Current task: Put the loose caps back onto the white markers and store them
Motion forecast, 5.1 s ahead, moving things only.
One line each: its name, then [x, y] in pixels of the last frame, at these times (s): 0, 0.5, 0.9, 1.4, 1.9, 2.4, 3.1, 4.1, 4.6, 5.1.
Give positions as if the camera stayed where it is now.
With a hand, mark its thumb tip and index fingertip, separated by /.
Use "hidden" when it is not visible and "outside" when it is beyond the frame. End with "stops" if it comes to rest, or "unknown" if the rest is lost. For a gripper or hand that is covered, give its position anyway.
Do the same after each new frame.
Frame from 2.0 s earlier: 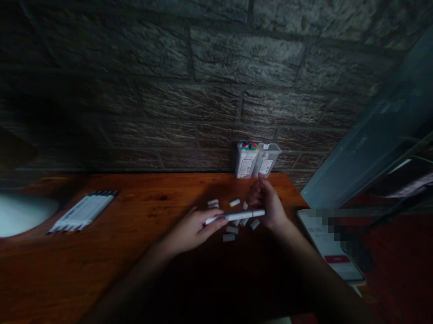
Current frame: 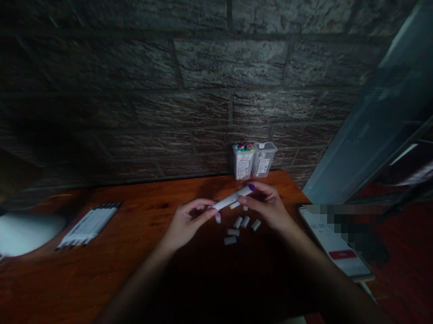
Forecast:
white marker with purple ends: [232, 198] [237, 194] [225, 192] [228, 192] [235, 189] [267, 131] [243, 146] hidden hidden hidden
left hand: [215, 211]/[217, 206] [213, 211]/[216, 207] [199, 200]/[199, 193] [201, 204]/[200, 193] [206, 207]/[207, 204] [202, 199]/[204, 198] [198, 197]/[200, 195] unknown
right hand: [239, 201]/[240, 192] [249, 189]/[247, 178] [240, 198]/[240, 186] [241, 195]/[247, 184] [244, 190]/[247, 182] [273, 132]/[285, 127] [249, 145]/[245, 143] [250, 178]/[251, 195] stops

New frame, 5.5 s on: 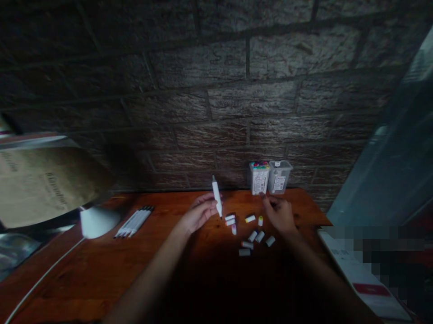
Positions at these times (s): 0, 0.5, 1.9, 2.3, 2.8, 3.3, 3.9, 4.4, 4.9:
uncapped white dual-tip marker: [217, 196] [218, 206] [241, 215] [226, 213] [225, 210] [237, 221] [242, 222] [242, 225] [259, 209]
left hand: [218, 204]/[219, 197] [218, 207]/[221, 204] [231, 219]/[234, 206] [230, 218]/[231, 208] [229, 213]/[228, 211] [242, 233]/[240, 228] [241, 233]/[244, 227] [243, 238]/[245, 230] [230, 216]/[233, 213]
right hand: [263, 194]/[266, 211] [252, 202]/[260, 218] [248, 200]/[250, 209] [238, 206]/[238, 216] [260, 200]/[262, 207] [239, 219]/[238, 214] [241, 214]/[245, 213] [240, 219]/[243, 216] [260, 196]/[264, 205]

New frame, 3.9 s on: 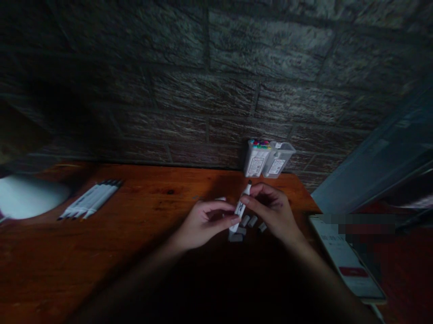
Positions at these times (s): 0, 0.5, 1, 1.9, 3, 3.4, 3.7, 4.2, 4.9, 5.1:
uncapped white dual-tip marker: [240, 209] [242, 214] [262, 195] [273, 182] [283, 178] [284, 188] [274, 195] [285, 187] [290, 183] [285, 192]
white marker cap with brownish end: [241, 230] [241, 230] [241, 230] [242, 230] [232, 200] [231, 201] stops
left hand: [238, 221]/[241, 214] [240, 228]/[243, 219] [224, 200]/[227, 197] [240, 234]/[246, 235] [235, 209]/[235, 200] [235, 210]/[236, 198] [235, 211]/[237, 201] [237, 213]/[241, 204] [238, 217]/[241, 205] [236, 214]/[238, 204]
right hand: [241, 201]/[245, 198] [242, 206]/[246, 203] [267, 180]/[268, 191] [284, 165]/[280, 182] [295, 170]/[281, 173] [265, 187]/[259, 185] [251, 199]/[249, 197] [262, 186]/[260, 183] [272, 180]/[269, 183] [261, 191]/[260, 193]

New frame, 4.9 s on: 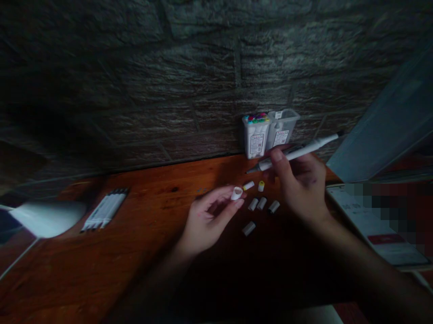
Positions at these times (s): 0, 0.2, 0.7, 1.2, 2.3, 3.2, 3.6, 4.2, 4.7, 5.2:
uncapped white dual-tip marker: [292, 155] [287, 167] [301, 149] [303, 163] [301, 156] [305, 152] [296, 156] [292, 154] [282, 153] [280, 166]
white marker cap with brownish end: [236, 193] [234, 192] [238, 196] [236, 193] [239, 197] [238, 199] [236, 198] [230, 191] [211, 175] [224, 194]
left hand: [241, 205]/[241, 192] [239, 201]/[239, 190] [243, 206]/[242, 194] [242, 204]/[241, 193] [241, 209]/[246, 196] [242, 212]/[246, 198] [242, 211]/[245, 198] [235, 202]/[237, 188] [217, 182]/[213, 174] [233, 198]/[227, 192]
right hand: [270, 156]/[268, 161] [258, 173]/[258, 174] [274, 155]/[272, 156] [264, 169]/[264, 171] [270, 163]/[268, 166] [270, 160]/[271, 161] [265, 164]/[266, 167] [266, 159]/[268, 167] [272, 147]/[270, 164] [259, 169]/[258, 172]

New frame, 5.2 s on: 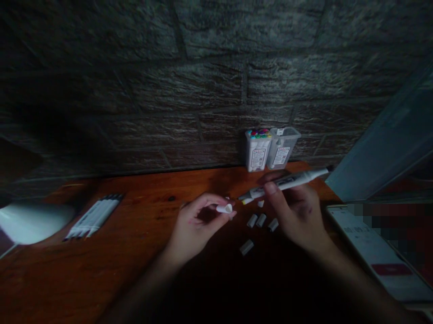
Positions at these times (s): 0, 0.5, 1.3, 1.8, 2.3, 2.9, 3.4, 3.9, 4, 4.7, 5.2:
uncapped white dual-tip marker: [284, 184] [268, 205] [269, 203] [288, 185] [286, 197] [300, 191] [290, 191] [282, 190] [283, 184] [285, 178] [282, 178]
white marker cap with brownish end: [225, 209] [227, 209] [224, 209] [228, 211] [228, 211] [230, 212] [230, 213] [223, 208] [219, 206] [224, 202] [221, 199]
left hand: [233, 212]/[228, 205] [234, 213]/[232, 207] [232, 212]/[231, 205] [233, 215]/[232, 208] [232, 216]/[234, 207] [232, 217]/[234, 208] [235, 217]/[238, 212] [230, 214]/[232, 204] [228, 209]/[227, 199] [234, 214]/[228, 202] [228, 208]/[225, 199]
right hand: [263, 185]/[261, 187] [243, 214]/[240, 210] [244, 211]/[243, 208] [260, 189]/[261, 190] [251, 207]/[253, 210] [259, 199]/[265, 212] unknown

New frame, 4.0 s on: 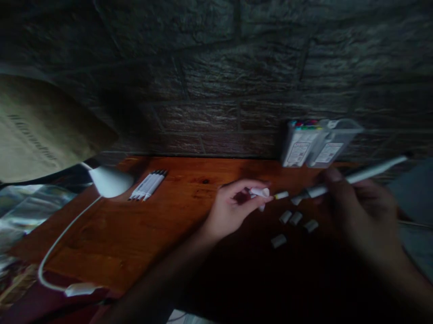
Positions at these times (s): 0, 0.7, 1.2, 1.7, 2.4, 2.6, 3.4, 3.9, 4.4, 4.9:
uncapped white dual-tip marker: [348, 179] [351, 173] [345, 172] [344, 164] [348, 163] [358, 160] [370, 156] [373, 156] [375, 156] [346, 166]
white marker cap with brownish end: [260, 193] [268, 189] [265, 186] [253, 195] [259, 210] stops
white marker with red ends: hidden hidden hidden hidden hidden hidden hidden [296, 118] [308, 89] [222, 179]
left hand: [270, 198]/[269, 187] [277, 203]/[271, 190] [271, 196]/[268, 186] [260, 203]/[261, 201] [261, 215]/[260, 209] [251, 211]/[249, 205] [304, 123]/[297, 123] [303, 125]/[296, 123] [304, 67]/[292, 71] [217, 147]/[218, 146]
right hand: [324, 172]/[321, 197] [336, 162]/[323, 186] [333, 162]/[320, 187] [336, 155]/[324, 180] [342, 152]/[327, 177] [354, 147]/[334, 173] [379, 140]/[345, 161] [382, 139]/[350, 164] [380, 142]/[352, 166] [349, 152]/[323, 169]

